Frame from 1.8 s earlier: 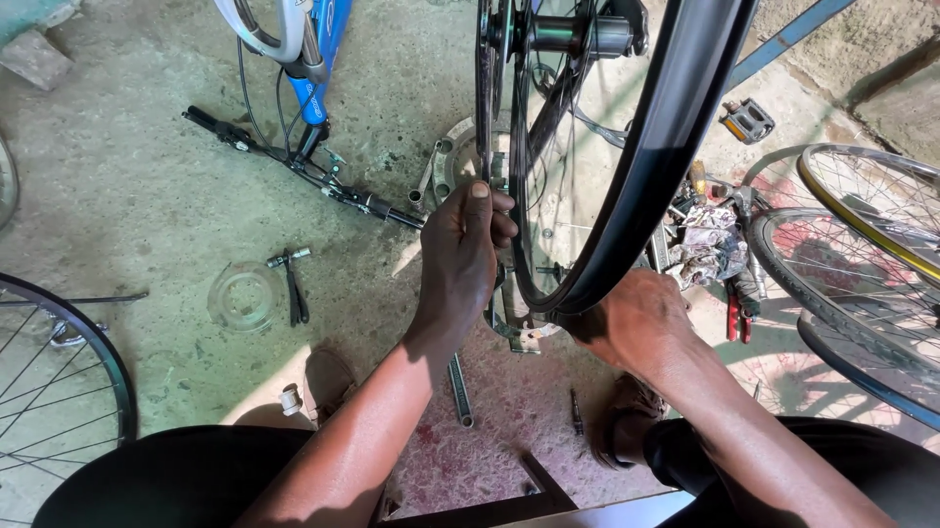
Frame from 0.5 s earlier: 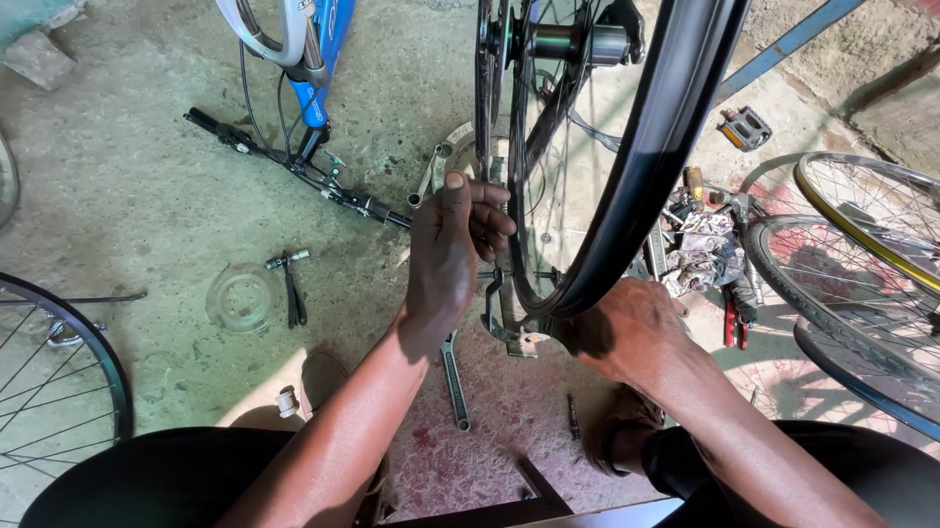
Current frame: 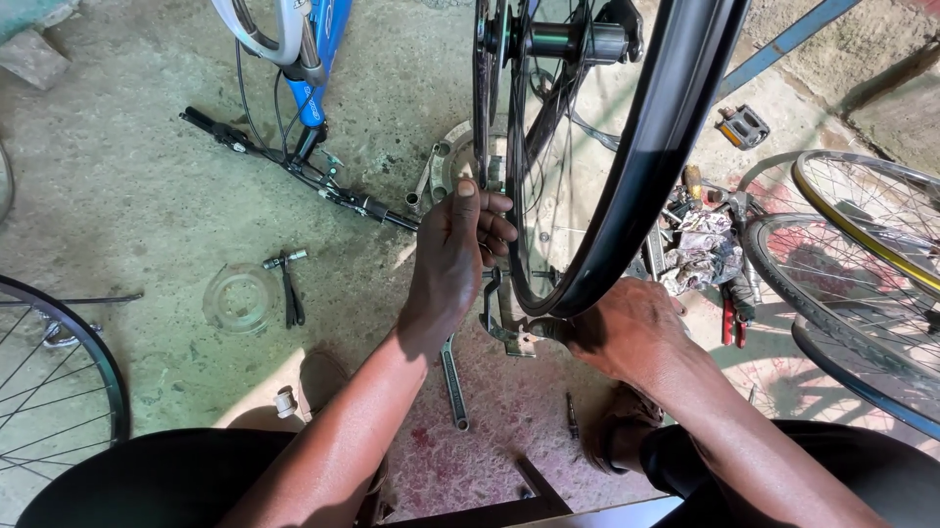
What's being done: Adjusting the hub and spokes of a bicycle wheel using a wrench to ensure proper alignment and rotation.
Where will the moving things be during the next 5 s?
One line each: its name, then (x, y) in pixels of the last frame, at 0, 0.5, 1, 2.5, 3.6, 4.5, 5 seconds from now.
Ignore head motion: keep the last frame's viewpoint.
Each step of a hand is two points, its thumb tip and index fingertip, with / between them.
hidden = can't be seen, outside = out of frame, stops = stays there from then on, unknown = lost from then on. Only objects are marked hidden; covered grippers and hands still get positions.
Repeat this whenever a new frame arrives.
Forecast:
left hand: (463, 183)/(511, 205) (475, 192)/(512, 206) (481, 194)/(512, 204) (495, 191)/(527, 221) (498, 197)/(527, 226) (513, 217)/(516, 208) (521, 189)/(550, 232)
right hand: (568, 340)/(594, 326) (619, 301)/(642, 314) (582, 313)/(602, 318) (578, 316)/(583, 320) (580, 329)/(591, 309) (595, 341)/(600, 306) (605, 320)/(615, 316)

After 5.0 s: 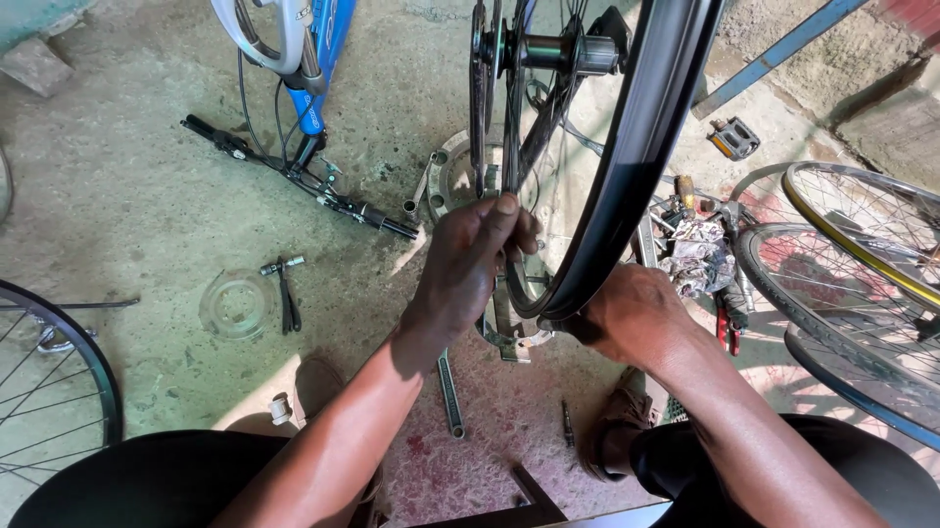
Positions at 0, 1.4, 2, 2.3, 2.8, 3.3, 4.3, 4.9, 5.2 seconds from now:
left hand: (509, 194)/(538, 236) (476, 199)/(504, 218) (497, 202)/(513, 216) (514, 218)/(524, 234) (519, 235)/(518, 238) (483, 185)/(513, 213) (498, 197)/(506, 205) (505, 203)/(508, 216) (506, 201)/(508, 215)
right hand: (596, 325)/(606, 321) (575, 317)/(587, 323) (577, 317)/(589, 328) (572, 315)/(584, 328) (570, 316)/(584, 329) (578, 314)/(592, 317) (575, 307)/(592, 302) (575, 308)/(579, 301) (570, 304)/(574, 303)

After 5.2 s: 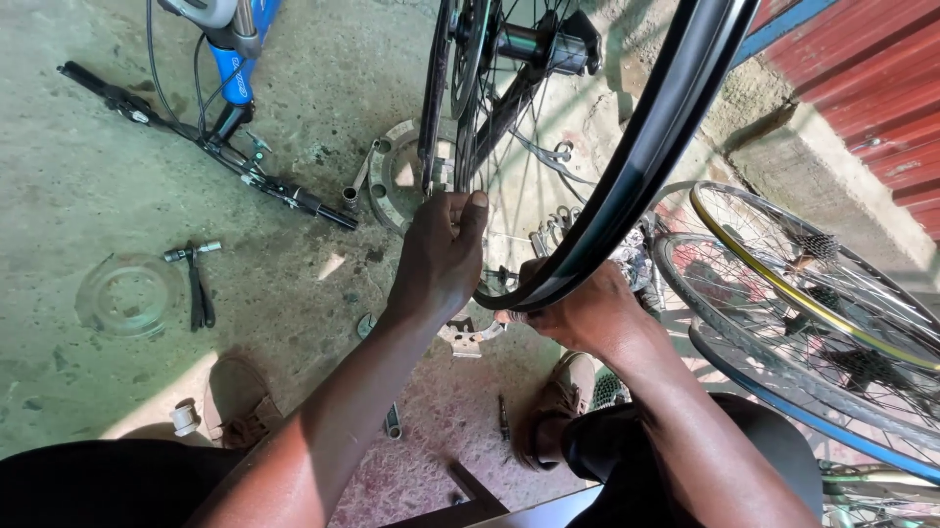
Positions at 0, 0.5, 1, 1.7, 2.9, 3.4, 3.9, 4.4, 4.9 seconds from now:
left hand: (480, 190)/(473, 206) (475, 172)/(496, 216) (448, 178)/(467, 195) (505, 210)/(468, 196) (463, 183)/(456, 193) (492, 173)/(527, 204) (472, 194)/(471, 199) (499, 197)/(509, 222) (439, 165)/(465, 175)
right hand: (527, 299)/(530, 298) (536, 303)/(541, 298) (525, 312)/(537, 301) (528, 322)/(543, 305) (523, 320)/(534, 314) (523, 316)/(532, 316) (519, 309)/(528, 314) (527, 300)/(533, 311) (524, 299)/(530, 314)

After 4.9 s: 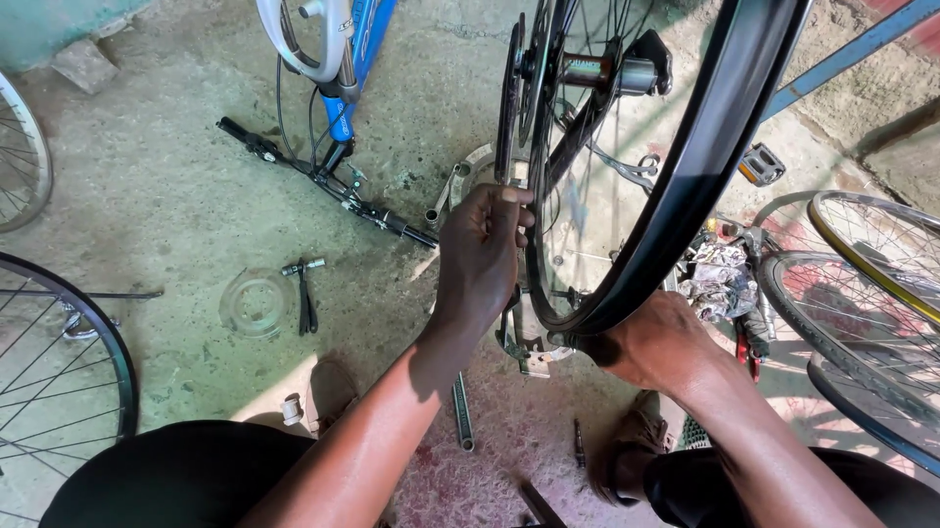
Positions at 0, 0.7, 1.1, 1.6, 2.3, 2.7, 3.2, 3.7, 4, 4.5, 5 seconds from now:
left hand: (507, 191)/(532, 200) (549, 213)/(555, 213) (510, 159)/(557, 181) (520, 208)/(530, 221) (497, 159)/(560, 183) (502, 197)/(533, 211) (507, 203)/(536, 219) (511, 214)/(529, 225) (515, 217)/(527, 229) (537, 223)/(550, 237) (502, 184)/(544, 205)
right hand: (593, 320)/(601, 336) (604, 328)/(609, 341) (614, 324)/(617, 340) (603, 326)/(619, 326) (629, 331)/(643, 350) (636, 336)/(639, 357) (637, 306)/(627, 345) (634, 308)/(623, 330) (615, 313)/(613, 332) (597, 333)/(608, 340) (564, 361)/(588, 359)

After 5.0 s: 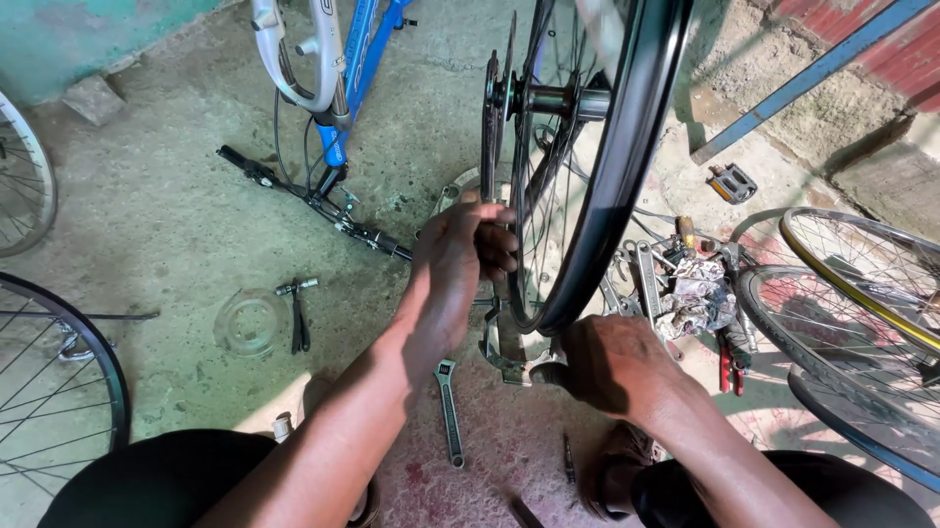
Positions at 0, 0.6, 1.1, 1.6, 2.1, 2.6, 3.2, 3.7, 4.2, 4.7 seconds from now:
black bicycle wheel with disc hub: (590, 161) (583, 185) (591, 156) (599, 156) stops
left hand: (472, 197)/(512, 216) (509, 237)/(532, 235) (472, 217)/(499, 221) (478, 225)/(489, 228) (488, 199)/(525, 222) (496, 215)/(515, 241) (480, 206)/(502, 222) (505, 225)/(514, 241) (474, 187)/(529, 229) (513, 214)/(521, 231)
right hand: (536, 361)/(561, 361) (552, 362)/(565, 344) (542, 343)/(557, 338) (593, 355)/(603, 376) (588, 378)/(590, 313) (561, 346)/(563, 344) (556, 347)/(554, 345) (555, 347)/(544, 334) (546, 340)/(544, 337) (542, 336)/(546, 346)

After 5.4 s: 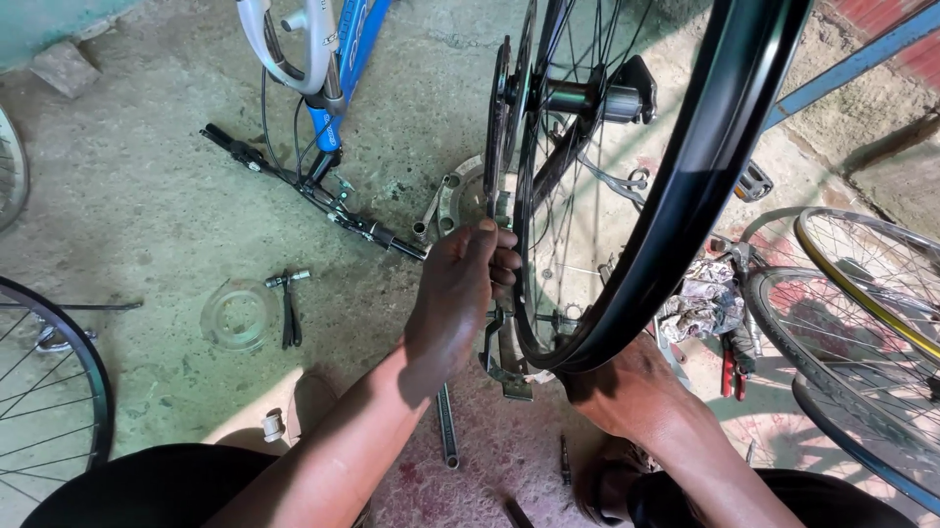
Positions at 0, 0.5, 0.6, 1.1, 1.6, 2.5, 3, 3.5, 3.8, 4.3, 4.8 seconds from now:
black bicycle wheel with disc hub: (632, 173) (632, 178) (631, 176) (624, 176) (624, 176) (621, 181) (597, 183) (634, 185) (622, 185) (623, 184) (630, 179)
left hand: (490, 227)/(516, 243) (518, 235)/(540, 273) (499, 210)/(554, 275) (498, 231)/(521, 253) (503, 242)/(514, 248) (508, 233)/(530, 260) (520, 250)/(526, 261) (499, 184)/(534, 215) (480, 221)/(505, 242) (505, 251)/(520, 262) (540, 250)/(571, 277)
right hand: (572, 370)/(586, 375) (562, 372)/(576, 376) (565, 377)/(582, 374) (572, 389)/(601, 357) (621, 344)/(632, 370) (618, 345)/(624, 361) (575, 367)/(603, 359) (569, 368)/(592, 373) (569, 363)/(585, 369) (574, 353)/(579, 361) (593, 340)/(584, 347)

